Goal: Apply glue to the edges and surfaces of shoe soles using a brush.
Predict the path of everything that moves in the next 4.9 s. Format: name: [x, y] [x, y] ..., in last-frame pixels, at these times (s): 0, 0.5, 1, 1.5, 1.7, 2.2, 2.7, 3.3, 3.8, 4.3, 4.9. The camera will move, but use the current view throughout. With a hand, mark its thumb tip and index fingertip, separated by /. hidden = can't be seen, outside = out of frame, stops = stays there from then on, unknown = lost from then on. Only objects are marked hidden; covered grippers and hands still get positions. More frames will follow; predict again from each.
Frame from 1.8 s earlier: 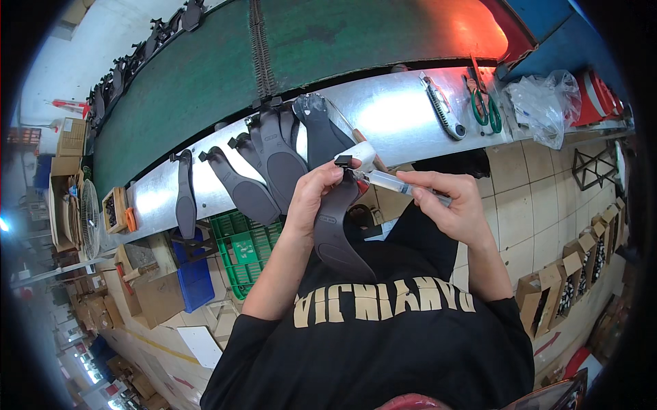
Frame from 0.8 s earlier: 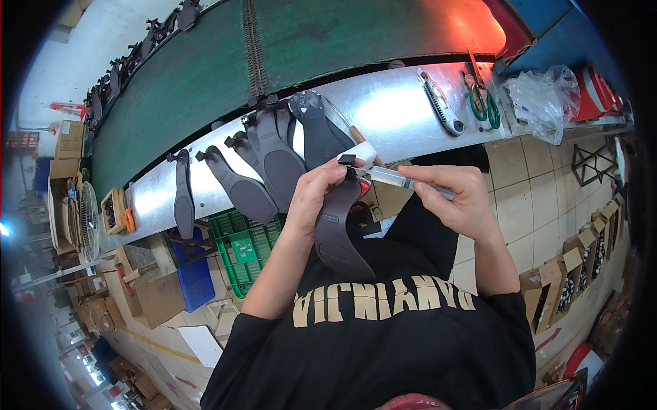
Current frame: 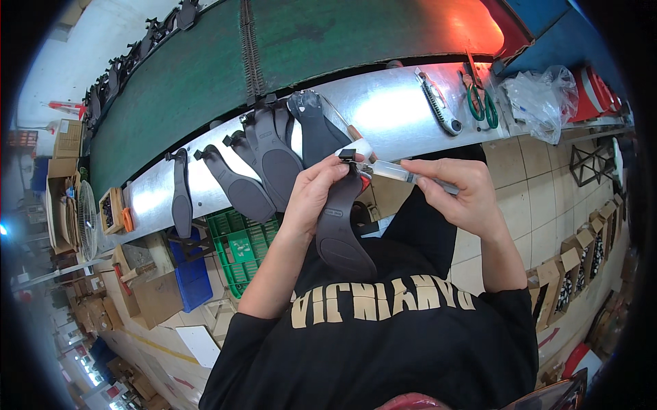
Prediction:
dark grey heeled shoe sole: [336, 216] [343, 216] [346, 215] [352, 216] [354, 218] [354, 222] [361, 220] [367, 172] [361, 190] [362, 194] [363, 196]
clear glue syringe: [404, 175] [407, 170] [412, 166] [415, 164] [415, 165] [419, 182] [432, 181] [443, 156] [432, 175] stops
white sponge block: [358, 149] [351, 144] [349, 142] [346, 147] [344, 146] [344, 193] [354, 194] [340, 127] [338, 146] [342, 151] [343, 152]
left hand: [342, 166]/[357, 157] [346, 169]/[360, 158] [345, 169]/[357, 155] [352, 177]/[355, 156] [358, 177]/[356, 154] [346, 246]/[371, 187] [363, 244]/[379, 184] [362, 190]/[359, 145] [353, 209]/[352, 166] [357, 217]/[355, 172] [357, 217]/[355, 174]
right hand: [427, 180]/[410, 164] [429, 176]/[413, 162] [438, 173]/[420, 157] [439, 170]/[421, 157] [440, 169]/[421, 158] [445, 185]/[424, 170] [459, 185]/[439, 169] [467, 163]/[450, 145] [452, 183]/[436, 165] stops

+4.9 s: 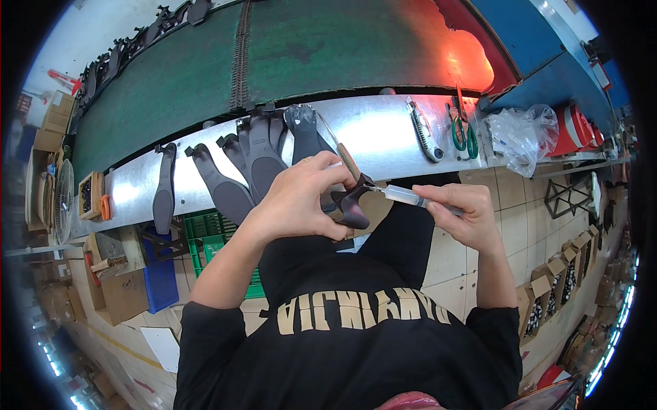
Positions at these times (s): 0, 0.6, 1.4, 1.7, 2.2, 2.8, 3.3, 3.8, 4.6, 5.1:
white sponge block: [335, 166] [332, 170] hidden hidden hidden [319, 168] [319, 167] [322, 169] [327, 172] hidden
left hand: [342, 228]/[344, 187] [340, 231]/[343, 192] [338, 231]/[340, 191] [339, 234]/[339, 194] [337, 237]/[337, 197] [333, 225]/[337, 186] [329, 219]/[338, 181] unknown

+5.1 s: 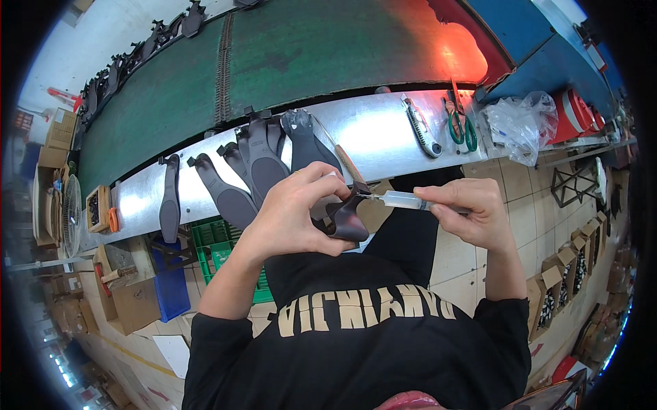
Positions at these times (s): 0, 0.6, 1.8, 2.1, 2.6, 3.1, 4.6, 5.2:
dark grey heeled shoe sole: [345, 219] [343, 220] [334, 214] [347, 223] [358, 226] [367, 228] [364, 235] [369, 240]
clear glue syringe: [415, 202] [412, 199] [388, 138] [388, 138] [388, 138] [388, 138] hidden hidden
white sponge block: hidden hidden [312, 210] [324, 217] [335, 221] [343, 224] [343, 227] [348, 231]
left hand: [341, 242]/[339, 201] [340, 244]/[336, 204] [343, 232]/[327, 202] [356, 239]/[344, 209] [367, 239]/[350, 210] [374, 241]/[354, 215] [369, 251]/[360, 226] [373, 256]/[365, 231]
right hand: [437, 207]/[422, 191] [434, 205]/[420, 188] [369, 171]/[365, 146] [346, 204]/[336, 192] [356, 203]/[345, 196] [366, 204]/[355, 200] [379, 192]/[369, 196] [380, 204]/[376, 208]

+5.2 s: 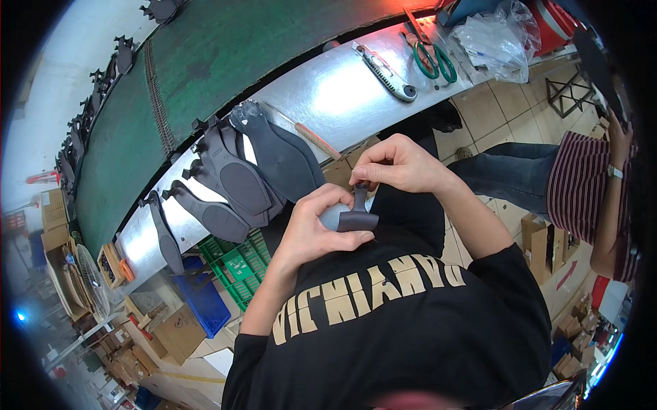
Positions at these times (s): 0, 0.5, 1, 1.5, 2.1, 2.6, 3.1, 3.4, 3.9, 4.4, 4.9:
dark grey heeled shoe sole: [357, 220] [364, 221] [356, 222] [350, 221] [325, 194] [302, 162] [329, 108] stops
white sponge block: [332, 216] [338, 218] [330, 217] [325, 217] [304, 195] [256, 145] [165, 228] [170, 236] [175, 254] [223, 257] [326, 196]
dark grey heeled shoe sole: [165, 235] [165, 235] [165, 235] [165, 235] [165, 235] [165, 235] [165, 235] [165, 235] [174, 242] [233, 224] [351, 173]
left hand: [366, 236]/[351, 210] [371, 237]/[354, 211] [362, 238]/[345, 211] [360, 235]/[343, 209] [343, 205]/[327, 184] [300, 144]/[259, 117] [149, 236]/[149, 226] [153, 238]/[156, 229] [169, 237]/[167, 243] [231, 232]/[226, 229] [348, 175]/[337, 168]
right hand: [358, 177]/[356, 182] [370, 185]/[365, 184] [392, 179]/[361, 171] [397, 188]/[350, 142] [408, 155]/[392, 143] [342, 186]/[330, 152] [355, 119]/[345, 102] [364, 120]/[366, 87] [385, 148]/[384, 114] [315, 178]/[294, 148] [379, 148]/[392, 91]

